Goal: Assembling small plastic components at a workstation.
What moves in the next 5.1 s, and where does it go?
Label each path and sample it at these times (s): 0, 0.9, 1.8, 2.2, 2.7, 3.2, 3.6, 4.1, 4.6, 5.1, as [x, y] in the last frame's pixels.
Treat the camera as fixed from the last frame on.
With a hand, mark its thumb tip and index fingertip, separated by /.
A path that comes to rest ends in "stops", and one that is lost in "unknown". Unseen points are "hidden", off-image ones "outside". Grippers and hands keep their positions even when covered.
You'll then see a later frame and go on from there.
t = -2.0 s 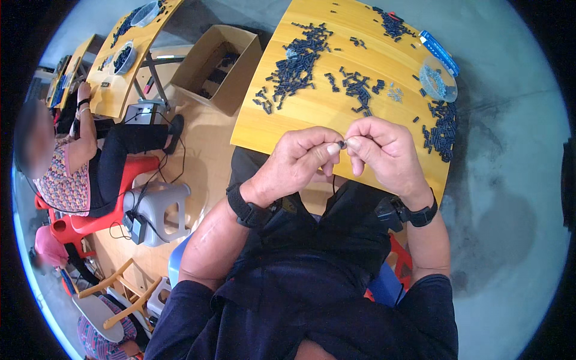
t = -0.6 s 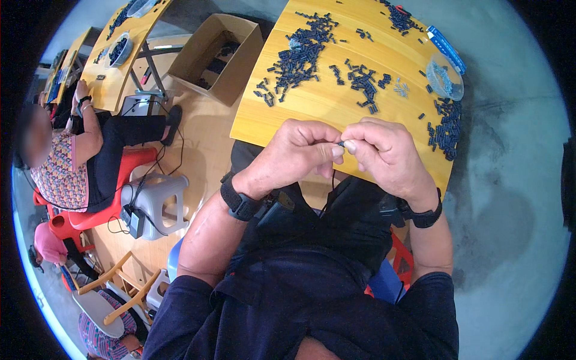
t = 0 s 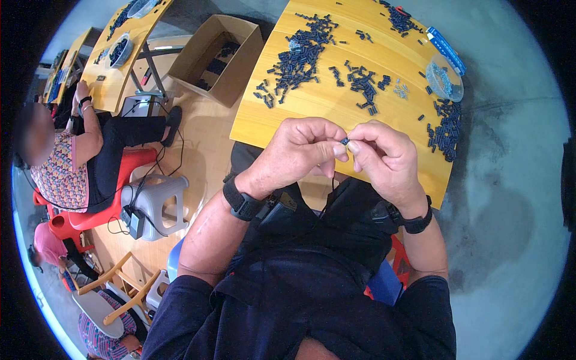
small black plastic plug: hidden hidden [364, 106] [364, 135] [353, 140] [348, 143] [346, 139] [349, 135] stops
right hand: [355, 144]/[352, 141] [364, 121]/[361, 117] [367, 110]/[362, 108] [371, 132]/[365, 126] [363, 138]/[357, 133] [357, 141]/[354, 137] [353, 136]/[352, 134] [359, 126]/[352, 130] stops

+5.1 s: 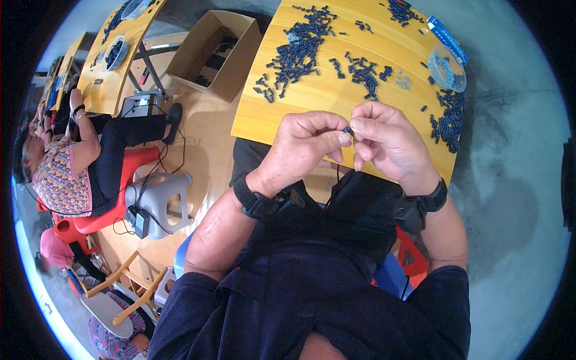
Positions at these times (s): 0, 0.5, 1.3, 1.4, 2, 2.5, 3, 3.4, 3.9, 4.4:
small black plastic housing: [347, 130] [353, 128] [357, 134] [357, 133] [358, 143] [353, 128] [353, 132] [364, 128] [363, 141] [360, 147]
left hand: [346, 137]/[350, 133] [353, 132]/[358, 130] [354, 142]/[362, 140] [353, 142]/[362, 140] [356, 147]/[362, 150] [352, 136]/[356, 131] [352, 137]/[355, 137] [358, 136]/[364, 129] [361, 147]/[370, 140] [362, 156]/[371, 145]
right hand: [360, 117]/[354, 123] [366, 116]/[360, 124] [372, 117]/[356, 148] [377, 111]/[358, 150] [366, 123]/[353, 163] [363, 123]/[361, 130] [362, 126]/[358, 132] [383, 106]/[358, 142] [370, 120]/[362, 158] [363, 130]/[365, 171]

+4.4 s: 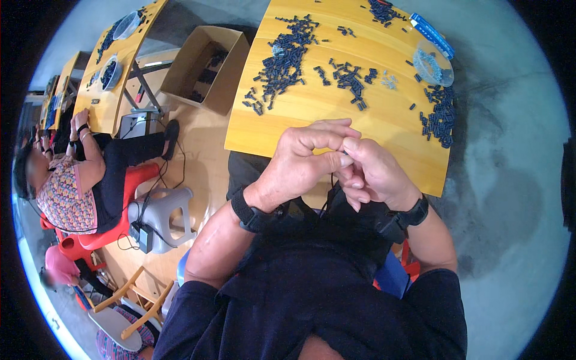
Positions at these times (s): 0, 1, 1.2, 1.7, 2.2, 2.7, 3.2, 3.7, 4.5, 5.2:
small black plastic housing: [345, 152] [337, 150] [337, 154] [392, 130] hidden hidden hidden hidden hidden hidden
small black plastic housing: hidden [364, 107] [364, 107] [364, 107] [364, 107] [364, 104] [356, 136] [333, 137] [303, 130] [303, 129]
left hand: [347, 160]/[355, 149] [337, 157]/[343, 150] [336, 163]/[342, 158] [308, 154]/[307, 145] [287, 137]/[290, 140] [286, 139]/[289, 138] [335, 144]/[335, 127] [325, 138]/[329, 131] [302, 134]/[302, 133] [300, 134]/[302, 132]
right hand: [347, 135]/[352, 174] [356, 130]/[338, 173] [347, 138]/[334, 174] [383, 131]/[393, 137] [373, 113]/[377, 113] [361, 108]/[365, 107] [362, 130]/[354, 129] [346, 130]/[338, 132] [386, 90]/[386, 88] [389, 98]/[387, 98]

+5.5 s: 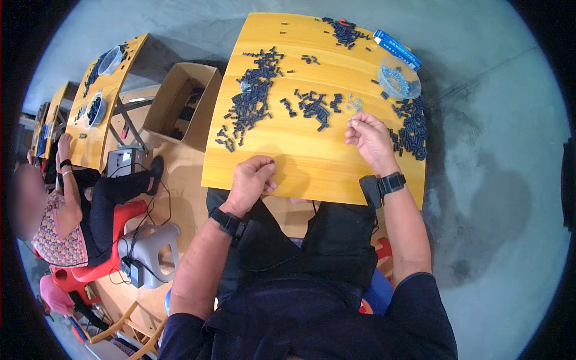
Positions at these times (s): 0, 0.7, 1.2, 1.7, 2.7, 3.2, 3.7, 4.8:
small black plastic housing: [272, 162] [279, 166] [303, 173] [301, 181] [303, 181] [302, 180] [297, 177] [285, 167]
tiny light blue insert: [351, 122] [352, 129] [326, 161] [305, 181] [306, 179] [302, 178] [298, 177] [286, 166]
left hand: [272, 167]/[275, 164] [277, 172]/[281, 168] [300, 180]/[305, 174] [298, 187]/[303, 183] [301, 184]/[306, 183] [301, 183]/[306, 181] [295, 183]/[300, 181] [283, 173]/[288, 169]
right hand: [355, 121]/[353, 120] [359, 130]/[354, 125] [335, 159]/[328, 156] [316, 181]/[307, 180] [314, 183]/[308, 175] [316, 181]/[308, 178] [312, 172]/[305, 173] [298, 122]/[301, 133]

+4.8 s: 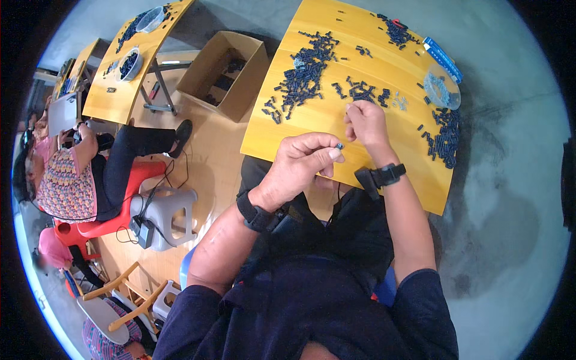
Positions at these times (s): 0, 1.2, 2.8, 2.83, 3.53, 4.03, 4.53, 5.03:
small black plastic housing: [339, 146] [350, 158] [352, 160] [353, 160] [357, 158] [370, 157] [378, 160] [380, 157]
small black plastic plug: [347, 111] [356, 154] [357, 156] [357, 157] [359, 155] [373, 154] hidden hidden
left hand: [336, 152]/[341, 149] [343, 164]/[347, 163] [347, 162]/[351, 165] [347, 163]/[351, 166] [354, 162]/[358, 165] [367, 162]/[373, 163] [372, 166]/[377, 160] [375, 165]/[377, 160]
right hand: [348, 108]/[348, 118] [368, 145]/[357, 153] [367, 147]/[357, 157] [366, 147]/[357, 156] [368, 148]/[360, 151] [385, 144]/[374, 144] [390, 147]/[386, 155] [393, 145]/[382, 170]

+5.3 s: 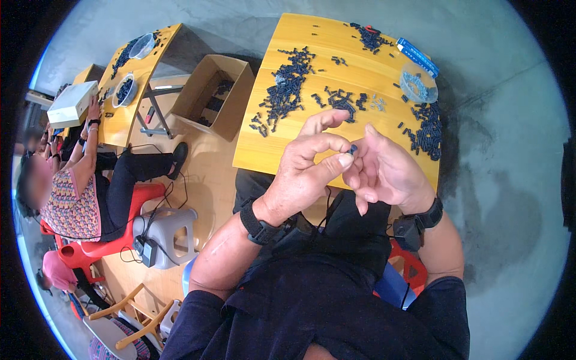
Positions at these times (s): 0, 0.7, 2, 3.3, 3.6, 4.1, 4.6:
small black plastic housing: [353, 149] [348, 158] [347, 164] [367, 152] [389, 136] hidden hidden
left hand: [348, 160]/[350, 155] [348, 167]/[357, 160] [347, 174]/[350, 177] [301, 150]/[302, 149] [291, 143]/[285, 152] stops
right hand: [368, 126]/[352, 165] [354, 140]/[345, 176] [351, 148]/[351, 193] [358, 156]/[361, 163] [386, 140]/[393, 142] [360, 128]/[365, 124] [344, 124]/[352, 121]

